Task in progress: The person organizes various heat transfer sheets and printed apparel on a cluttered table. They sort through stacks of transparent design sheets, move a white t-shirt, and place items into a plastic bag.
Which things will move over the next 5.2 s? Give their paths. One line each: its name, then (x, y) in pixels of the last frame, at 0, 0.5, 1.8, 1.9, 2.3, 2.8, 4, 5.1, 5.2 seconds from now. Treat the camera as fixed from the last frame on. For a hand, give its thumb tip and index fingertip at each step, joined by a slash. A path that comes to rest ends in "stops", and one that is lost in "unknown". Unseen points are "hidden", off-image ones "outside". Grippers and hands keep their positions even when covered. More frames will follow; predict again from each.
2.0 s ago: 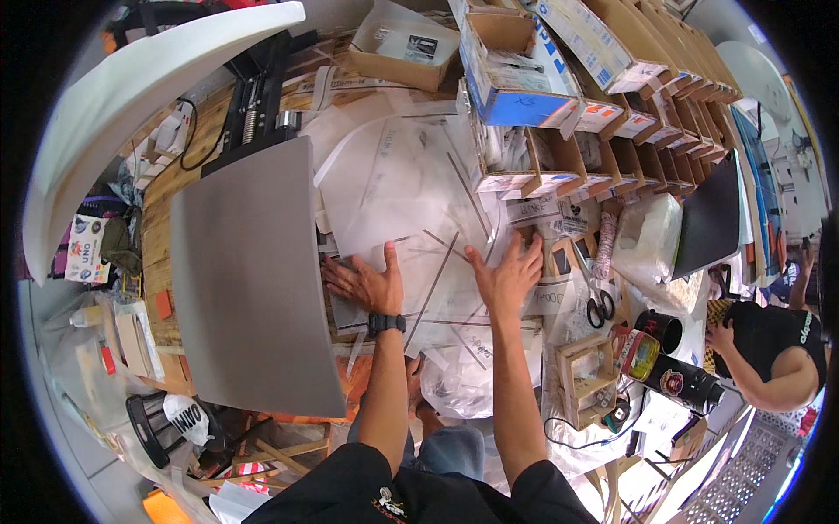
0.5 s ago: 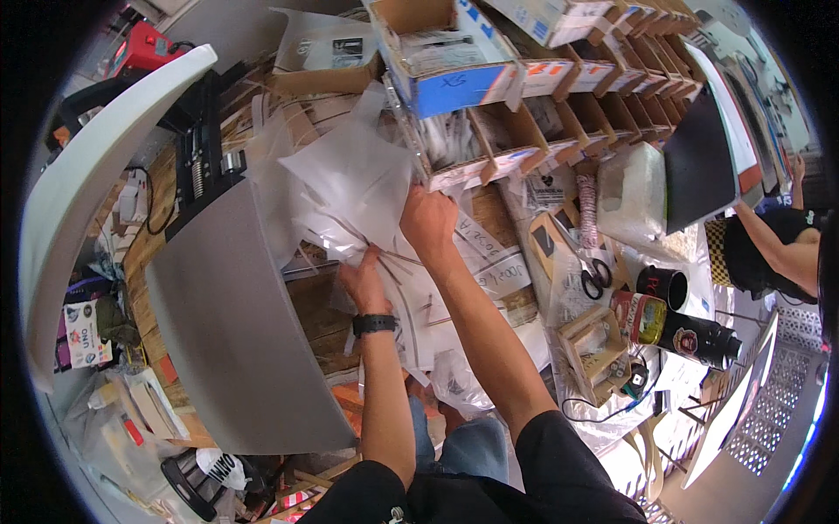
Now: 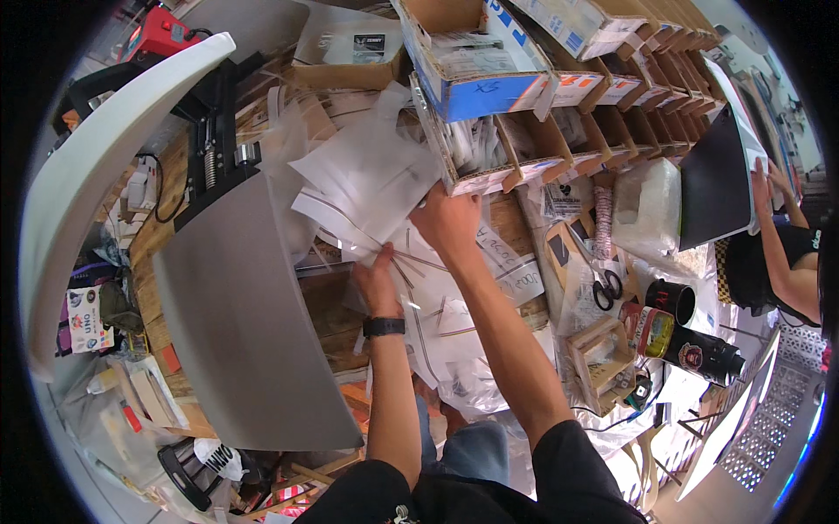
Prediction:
bunch of striped translucent transfer sheets: (387, 236) (404, 242) (426, 274) (429, 277) (471, 332) (498, 359) hidden hidden hidden
large black-handled scissors: hidden (502, 258) (594, 254) stops
white plastic bag: (478, 377) (478, 377) (480, 365) (483, 367) (506, 389) (507, 379) (494, 370) (497, 381) (500, 382)
clear sheet with black logos: hidden hidden hidden hidden hidden (422, 278) (462, 303) hidden hidden
left hand: (388, 245)/(365, 241) (374, 249)/(362, 243) (409, 295)/(389, 281) (411, 298)/(392, 287) (463, 361)/(456, 353) (481, 363)/(486, 347) (472, 351)/(476, 329) (650, 326)/(666, 304) (637, 307)/(657, 282)
right hand: (420, 201)/(430, 178) (534, 273)/(532, 287) (513, 376)/(508, 380) (514, 382)/(512, 384) (523, 403)/(522, 404) (523, 406)/(522, 407) (530, 402)/(530, 408) (521, 400)/(521, 404) (520, 400)/(520, 405)

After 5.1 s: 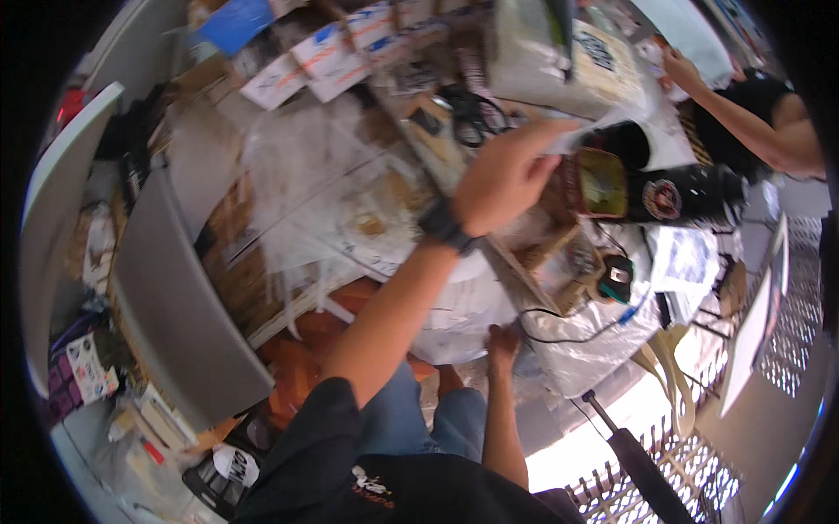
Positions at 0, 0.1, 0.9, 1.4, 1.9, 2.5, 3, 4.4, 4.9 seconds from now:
white plastic bag: (459, 314) (463, 315) (447, 307) (464, 306) (442, 292) (447, 303) (441, 296) (447, 295) (443, 304)
pile of clear film offcuts: (321, 190) (321, 190) (350, 196) (413, 237) hidden hidden hidden hidden hidden
left hand: (563, 163)/(571, 126) (542, 150)/(548, 108) (382, 211)/(331, 189) (450, 282)/(441, 282) (461, 296)/(454, 280) (408, 208)/(397, 168) (460, 313)/(467, 306) (455, 335)/(443, 332) (209, 166)/(197, 173)

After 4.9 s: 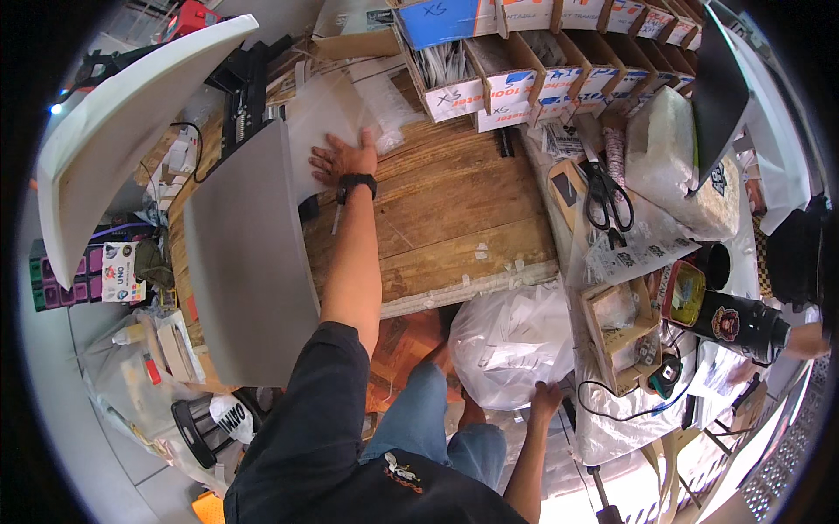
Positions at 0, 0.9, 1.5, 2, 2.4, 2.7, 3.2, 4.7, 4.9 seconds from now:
white plastic bag: (511, 346) (523, 343) (523, 342) (521, 341) (522, 347) (534, 351) (523, 348) (521, 363) (527, 365)
small cardboard box with printed transfers: (357, 29) (357, 29) (357, 29) (357, 29) (357, 29) (357, 29) (357, 29) (350, 16) (341, 17)
long narrow clear film strip: (427, 189) (427, 189) (427, 189) (427, 189) (419, 171) (488, 245) hidden hidden hidden
curved clear film strip: hidden hidden hidden hidden (343, 210) (447, 221) hidden hidden hidden
left hand: (346, 135)/(331, 135) (477, 314)/(480, 305) (359, 195)/(320, 194) (354, 199)/(326, 190) (431, 191)/(414, 174) (501, 326)/(514, 318) (517, 269)/(523, 261) (351, 32)/(351, 30) (337, 34)/(335, 32)

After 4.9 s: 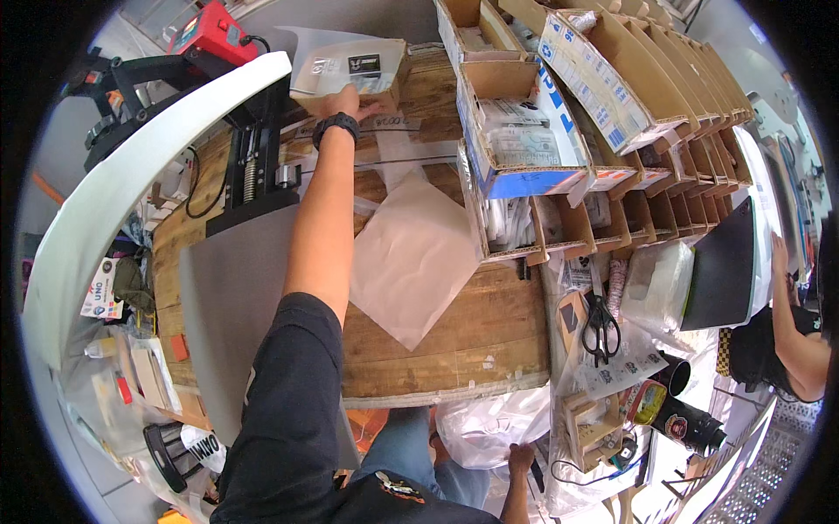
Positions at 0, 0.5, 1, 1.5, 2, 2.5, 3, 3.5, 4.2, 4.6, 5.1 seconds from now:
white plastic bag: (493, 427) (485, 439) (483, 436) (487, 422) (480, 408) (485, 414) (492, 422) (489, 430) (492, 433) (495, 435) (491, 428)
small cardboard box with printed transfers: (351, 76) (398, 63) stops
bunch of film scraps with black lettering: (387, 138) (387, 138) (371, 144) (402, 154) hidden hidden hidden hidden hidden hidden hidden
handful of clear film strips: hidden hidden hidden hidden (336, 236) (336, 236) (348, 186) (366, 173) (381, 162) (403, 151) (372, 211)
left hand: (343, 95)/(339, 88) (366, 94)/(347, 92) (336, 132)/(327, 126) (307, 154)/(320, 147) (502, 418)/(496, 404) (452, 270)/(444, 263) (353, 209)/(347, 199) (364, 179)/(359, 166) (395, 150)/(372, 144) (403, 137)/(393, 138) (355, 218)/(371, 223)

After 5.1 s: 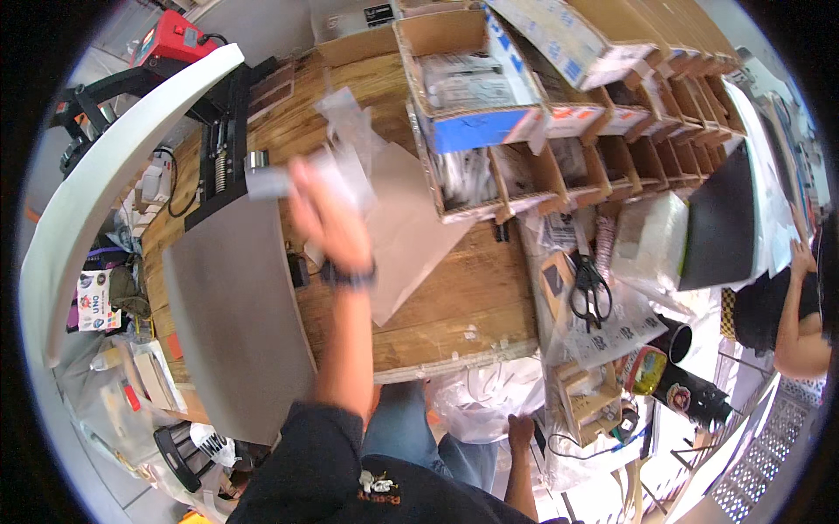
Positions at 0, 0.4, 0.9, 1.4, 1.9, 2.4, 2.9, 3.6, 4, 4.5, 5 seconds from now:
white plastic bag: (488, 400) (478, 390) (477, 382) (517, 343) (500, 368) (491, 397) stops
tan paper sheet: (409, 229) (409, 229) (373, 241) (415, 214) (473, 427) (331, 512) (147, 427) (148, 383) stops
small clear film scrap: hidden hidden hidden hidden (410, 329) hidden hidden hidden hidden (403, 219) (501, 420)
left hand: (305, 188)/(325, 192) (493, 401)/(484, 389) (408, 266)/(385, 246) (424, 289)/(395, 260) (430, 438)/(427, 431) (292, 505)/(295, 494) (165, 461)/(170, 448) (203, 431)/(207, 427) (202, 418)/(210, 415) (226, 411)/(233, 407) (326, 362)/(330, 358)
right hand: (508, 417)/(513, 424) (515, 432)/(517, 432) (513, 426)/(518, 425) (527, 393)/(528, 392) (524, 418)/(535, 412) (374, 512)/(374, 493) (155, 425)/(159, 418) (177, 441)/(186, 442) (281, 354)/(296, 348) (393, 240)/(399, 229) (495, 407)/(493, 409)

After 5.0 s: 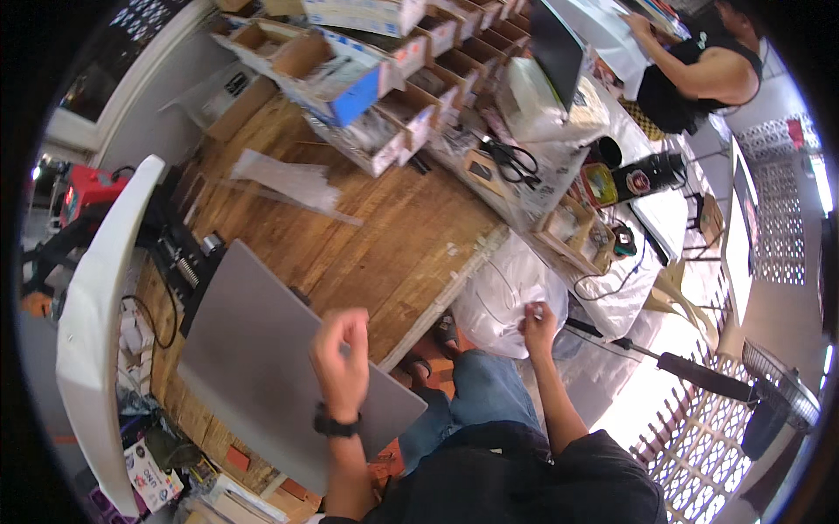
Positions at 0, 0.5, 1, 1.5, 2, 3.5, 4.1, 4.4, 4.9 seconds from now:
small cardboard box with printed transfers: (229, 102) (229, 102) (229, 102) (229, 102) (229, 102) (229, 102) (239, 95) (248, 89) (248, 89)
thin clear film strip: (295, 203) (295, 198) (450, 240) hidden hidden hidden hidden hidden hidden
wide white translucent strip stack: (286, 179) (286, 179) (286, 179) (302, 180) (312, 194) (256, 125) (275, 124) (275, 124) (264, 123)
left hand: (365, 316)/(366, 315) (349, 208)/(336, 195) (498, 262)/(494, 256) (298, 164)/(266, 192) (320, 180)/(287, 188) (252, 127)/(252, 130) (238, 119)/(219, 134) (247, 119)/(229, 133) (270, 125)/(249, 125)
right hand: (525, 305)/(526, 308) (510, 339)/(517, 325) (485, 289)/(480, 275) (537, 317)/(548, 296) (516, 333)/(513, 326) (457, 211)/(460, 205) stops

